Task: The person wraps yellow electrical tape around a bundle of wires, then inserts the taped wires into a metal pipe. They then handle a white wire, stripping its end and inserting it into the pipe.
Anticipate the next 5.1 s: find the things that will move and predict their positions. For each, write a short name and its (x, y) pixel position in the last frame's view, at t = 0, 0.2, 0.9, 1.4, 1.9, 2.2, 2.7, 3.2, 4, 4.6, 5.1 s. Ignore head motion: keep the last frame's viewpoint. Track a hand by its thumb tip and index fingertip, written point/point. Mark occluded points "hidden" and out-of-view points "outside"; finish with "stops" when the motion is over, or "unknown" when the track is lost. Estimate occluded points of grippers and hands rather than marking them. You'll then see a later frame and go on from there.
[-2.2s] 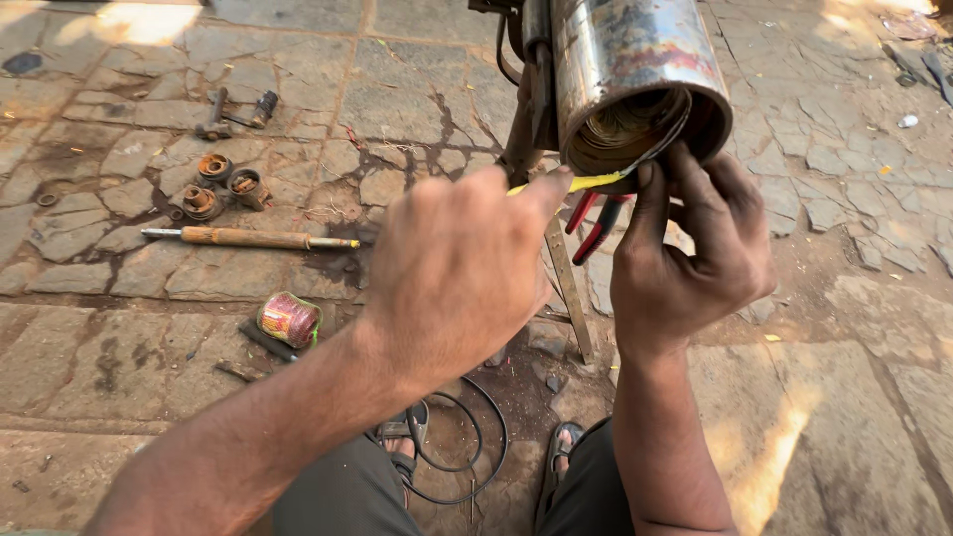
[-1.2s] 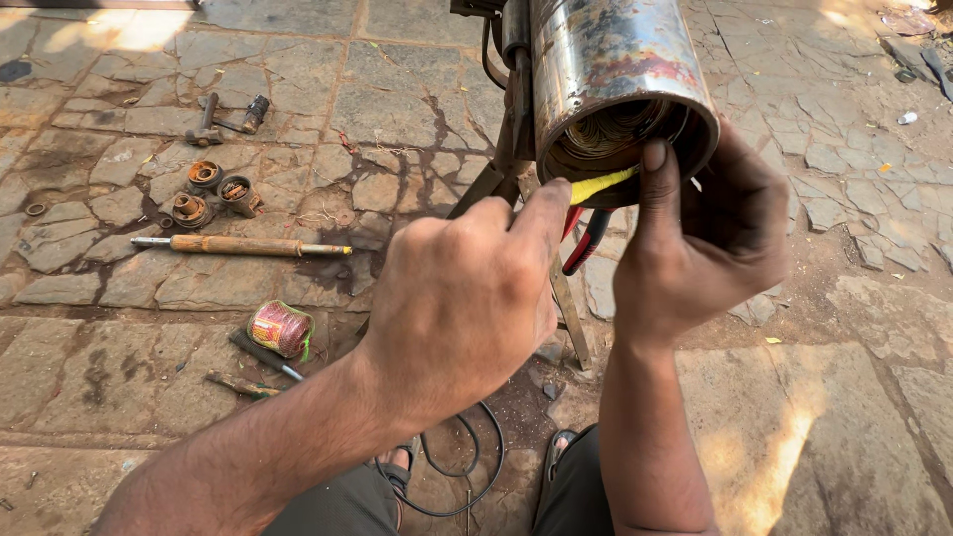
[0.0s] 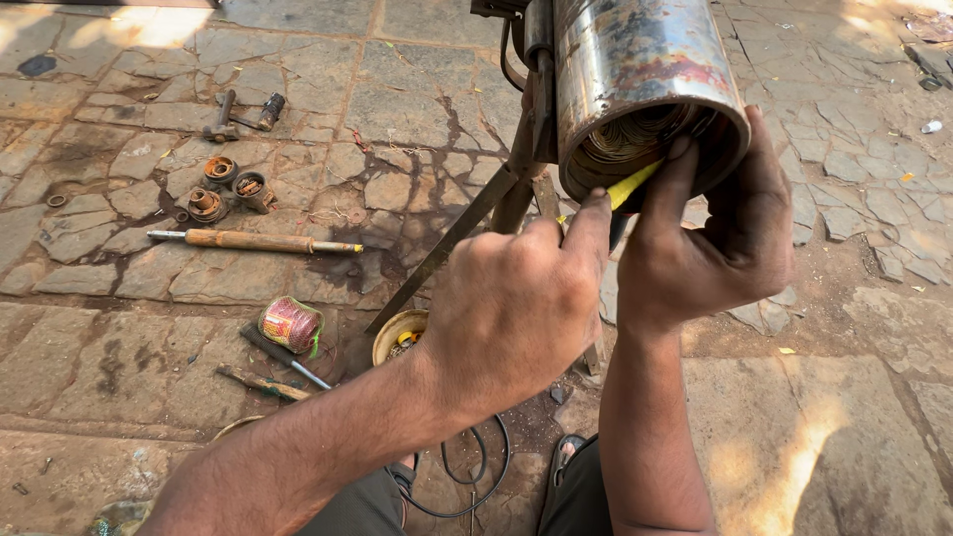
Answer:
black cable with yellow-taped end: (625, 188) (622, 188) (632, 203) (651, 191) (651, 183) (644, 187) (643, 182) (640, 173) (517, 284) (519, 275) (521, 274)
left hand: (572, 258)/(593, 191) (578, 268)/(590, 199) (603, 256)/(611, 204) (607, 278)/(630, 196) (599, 268)/(627, 195) (594, 280)/(617, 207) (603, 252)/(614, 203) (596, 225)/(597, 218) (579, 128)/(592, 84) (611, 91)/(617, 83) (612, 102)/(615, 68)
right hand: (692, 142)/(754, 121) (688, 141)/(765, 124) (700, 149)/(714, 127) (724, 148)/(760, 154) (739, 140)/(740, 169) (730, 128)/(751, 159) (727, 117)/(756, 139) (726, 109)/(773, 96) (695, 74)/(748, 74) (684, 82)/(731, 82) (693, 86)/(730, 89)

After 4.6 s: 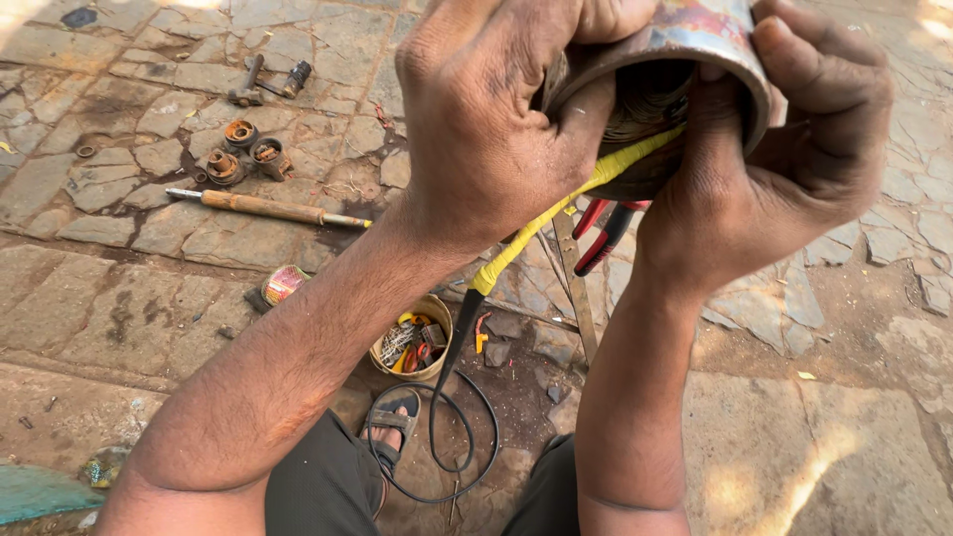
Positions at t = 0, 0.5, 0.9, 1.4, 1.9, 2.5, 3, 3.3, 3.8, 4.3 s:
black cable with yellow-taped end: (503, 259) (508, 259) (570, 179) (623, 132) (389, 381) (567, 127) (587, 67) (582, 121) (594, 128) (596, 122)
left hand: (615, 53)/(617, 39) (615, 67)/(618, 22) (527, 251)/(526, 213) (560, 128)/(547, 134) (599, 104)/(569, 108) (543, 215)/(550, 151) (603, 130)/(616, 49) (544, 172)/(562, 83) (552, 185)/(557, 132) (561, 143)/(546, 141)
right hand: (708, 54)/(760, 53) (719, 60)/(759, 64) (703, 57)/(742, 37) (601, 143)/(743, 64) (641, 115)/(721, 65) (708, 106)/(761, 62) (660, 97)/(747, 36) (634, 76)/outside (645, 32)/outside (629, 122)/outside

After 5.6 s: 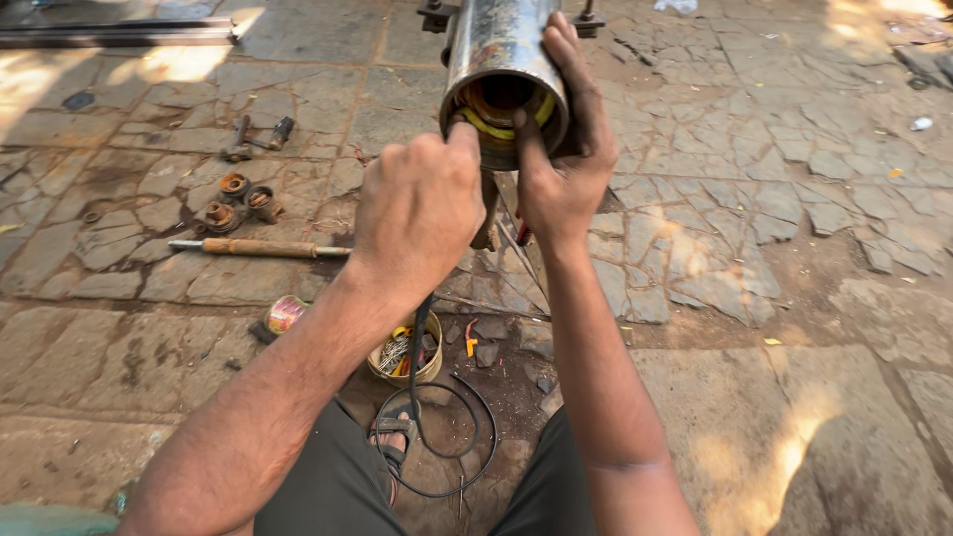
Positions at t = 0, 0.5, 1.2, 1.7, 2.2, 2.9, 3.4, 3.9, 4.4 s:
black cable with yellow-taped end: (491, 131) (488, 130) (419, 293) (437, 309) (442, 306) (468, 152) (348, 377) (357, 365) (349, 304)
left hand: (456, 160)/(453, 161) (471, 159)/(461, 165) (469, 176)/(464, 157) (484, 160)/(480, 151) (506, 150)/(493, 158) (448, 215)/(451, 164) (460, 127)/(454, 141) (444, 182)/(448, 178) (457, 161)/(454, 152)
right hand: (522, 118)/(548, 49) (527, 101)/(545, 36) (535, 121)/(536, 51) (560, 92)/(555, 41) (583, 96)/(570, 46) (564, 95)/(546, 40) (542, 90)/(561, 37) (534, 89)/(507, 24) (536, 141)/(548, 47)

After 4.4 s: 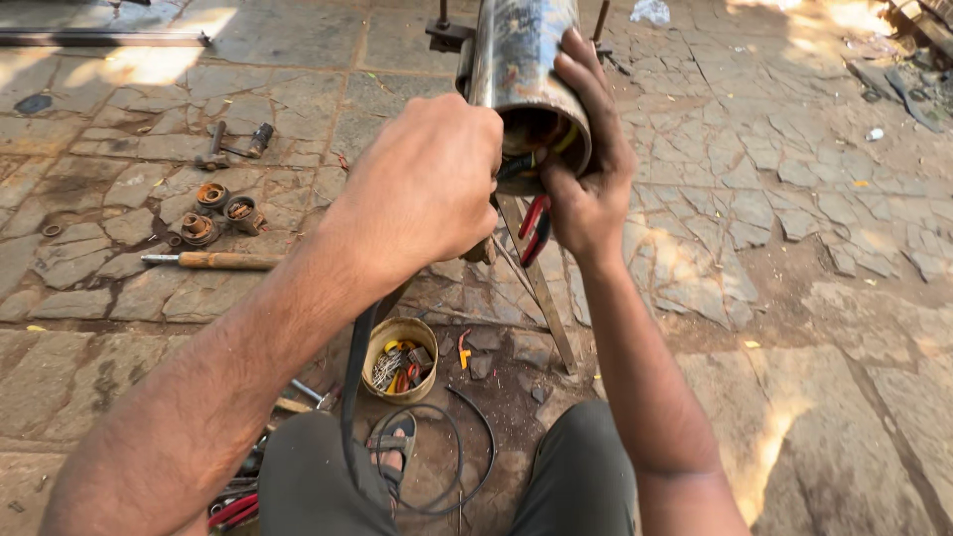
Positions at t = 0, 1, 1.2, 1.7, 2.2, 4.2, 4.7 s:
black cable with yellow-taped end: (360, 335) (411, 353) (439, 357) (458, 198) (394, 307) (437, 388) (437, 388)
left hand: (470, 187)/(467, 179) (510, 156)/(506, 152) (531, 159)/(526, 158) (465, 224)/(446, 187) (525, 132)/(531, 97) (391, 248)/(392, 233) (338, 279)/(344, 273)
right hand: (545, 165)/(561, 74) (568, 125)/(572, 67) (545, 115)/(577, 67) (575, 111)/(571, 58) (557, 117)/(571, 61) (627, 174)/(652, 157) (402, 388)/(399, 376)

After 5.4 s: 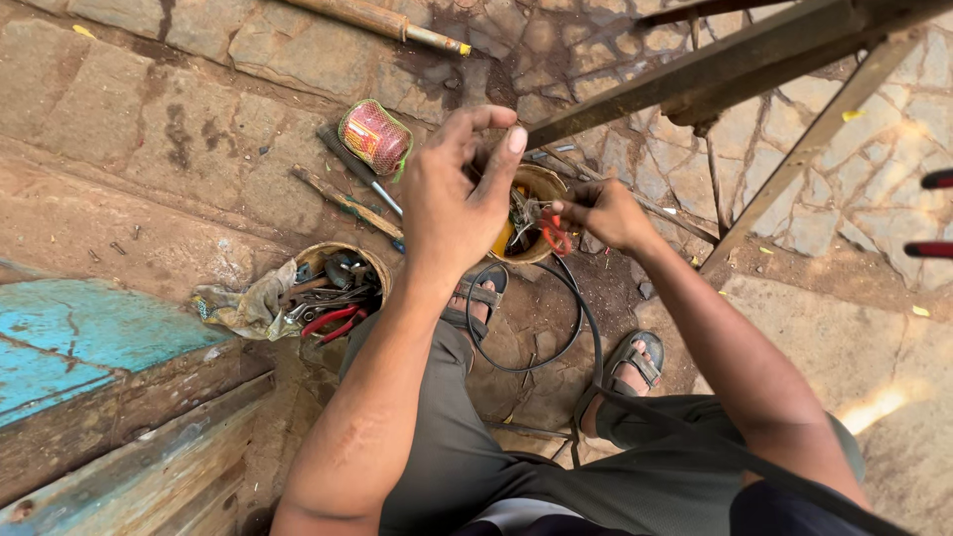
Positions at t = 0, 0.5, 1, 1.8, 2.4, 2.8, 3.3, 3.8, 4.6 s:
thin white wire: (530, 214) (576, 215) (600, 199) (610, 184) (653, 201) (649, 161) (703, 164) (688, 189) (660, 206)
left hand: (518, 138)/(503, 126) (543, 145)/(528, 133) (588, 210)/(585, 154) (437, 110)/(439, 138) (561, 205)/(567, 196) (527, 170)/(529, 162) (597, 193)/(595, 188) (609, 207)/(608, 200) (644, 208)/(628, 198)
right hand: (556, 207)/(565, 217) (592, 198)/(591, 202) (640, 173)/(625, 200) (771, 155)/(766, 197) (751, 154)/(746, 195) (737, 146)/(714, 140) (616, 198)/(622, 180) (634, 208)/(637, 195) (651, 187)/(649, 182)

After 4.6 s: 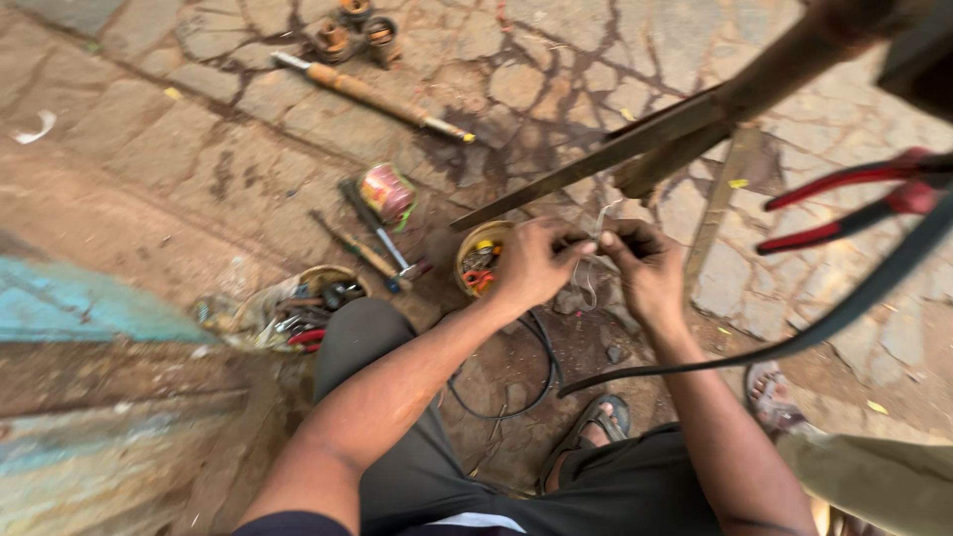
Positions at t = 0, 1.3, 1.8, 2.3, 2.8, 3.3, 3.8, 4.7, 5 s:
thin white wire: (599, 231) (537, 245) (538, 229) (588, 263) (580, 241) (580, 250) (587, 250) (317, 120) (269, 145)
left hand: (594, 245)/(583, 240) (447, 148)/(477, 162) (364, 143)/(402, 153) (582, 264)/(579, 232) (576, 249)/(579, 269) (576, 255)/(574, 278) (579, 264)/(583, 277) (324, 164)/(340, 154) (294, 210)/(298, 194)
right hand: (604, 236)/(603, 234) (577, 257)/(563, 276) (654, 262)/(663, 289) (599, 253)/(597, 274) (603, 237)/(582, 219) (595, 237)/(576, 236) (611, 234)/(605, 230) (459, 401)/(481, 401) (400, 247)/(414, 242)

